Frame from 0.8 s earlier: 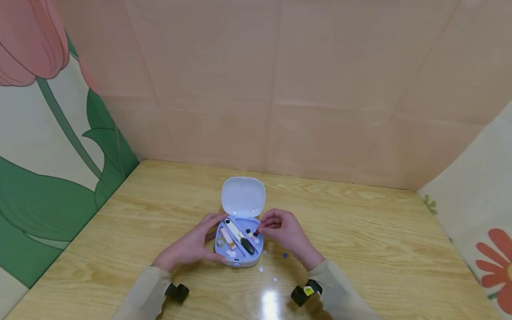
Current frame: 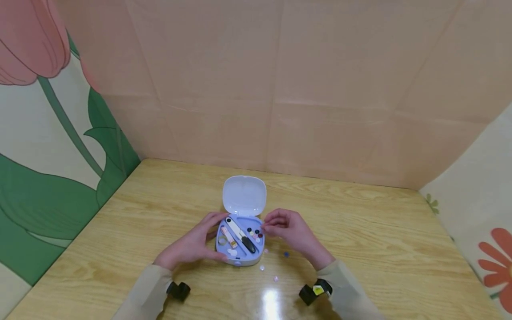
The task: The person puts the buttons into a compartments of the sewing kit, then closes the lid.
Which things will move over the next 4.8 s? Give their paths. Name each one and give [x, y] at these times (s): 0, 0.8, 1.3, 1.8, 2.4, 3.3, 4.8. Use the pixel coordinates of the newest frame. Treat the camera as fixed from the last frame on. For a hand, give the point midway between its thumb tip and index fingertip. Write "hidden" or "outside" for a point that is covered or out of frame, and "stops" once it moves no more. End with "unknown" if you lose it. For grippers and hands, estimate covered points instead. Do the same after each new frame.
right hand: [274, 226] [290, 226] [294, 227] [295, 228] [292, 231] stops

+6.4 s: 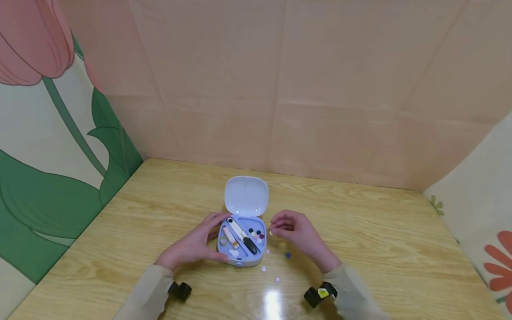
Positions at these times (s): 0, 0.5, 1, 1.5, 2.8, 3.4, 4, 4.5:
pale yellow button: [271, 233] [258, 230] stops
right hand: [281, 227] [269, 224] [266, 223] [265, 224] [275, 222] [288, 224] [297, 230] [303, 233]

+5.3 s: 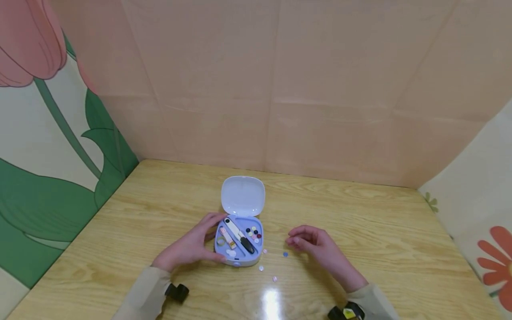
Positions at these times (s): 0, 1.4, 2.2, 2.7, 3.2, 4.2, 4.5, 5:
right hand: [301, 239] [295, 251] [294, 252] [294, 252] [294, 253] [296, 252] [297, 250] [295, 247]

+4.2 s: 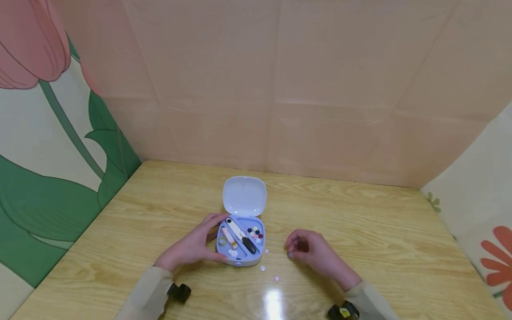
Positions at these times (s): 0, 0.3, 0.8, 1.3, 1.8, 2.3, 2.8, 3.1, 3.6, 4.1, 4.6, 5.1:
blue button: [289, 255] [290, 253] [289, 250] [285, 244] [275, 233] [264, 227] [259, 225] [256, 225] [254, 224] stops
right hand: [297, 252] [298, 250] [296, 247] [293, 239] [285, 227] [273, 223] [269, 221] [265, 220] stops

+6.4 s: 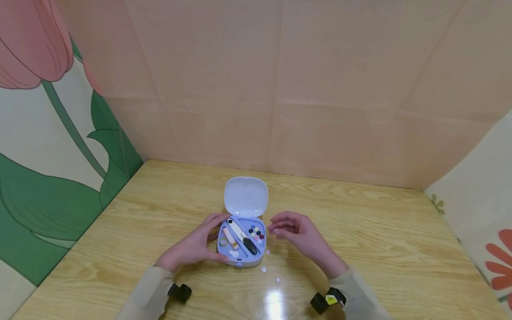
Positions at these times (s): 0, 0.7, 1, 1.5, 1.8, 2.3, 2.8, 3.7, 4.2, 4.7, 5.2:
right hand: [282, 227] [292, 240] [293, 246] [291, 262] [289, 269] [286, 275] [285, 277] [284, 277] [284, 276] stops

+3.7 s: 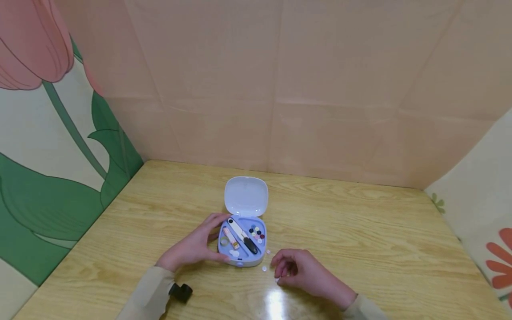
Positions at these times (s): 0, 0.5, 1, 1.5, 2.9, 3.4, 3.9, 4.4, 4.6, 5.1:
light pink button: [278, 280] [278, 281] [278, 281] [280, 278] [283, 264] [281, 252] [277, 239] [271, 233] [267, 231] [258, 227]
right hand: [284, 277] [284, 275] [285, 276] [288, 274] [291, 260] [291, 248] [287, 234] [283, 228] [280, 226] [270, 222]

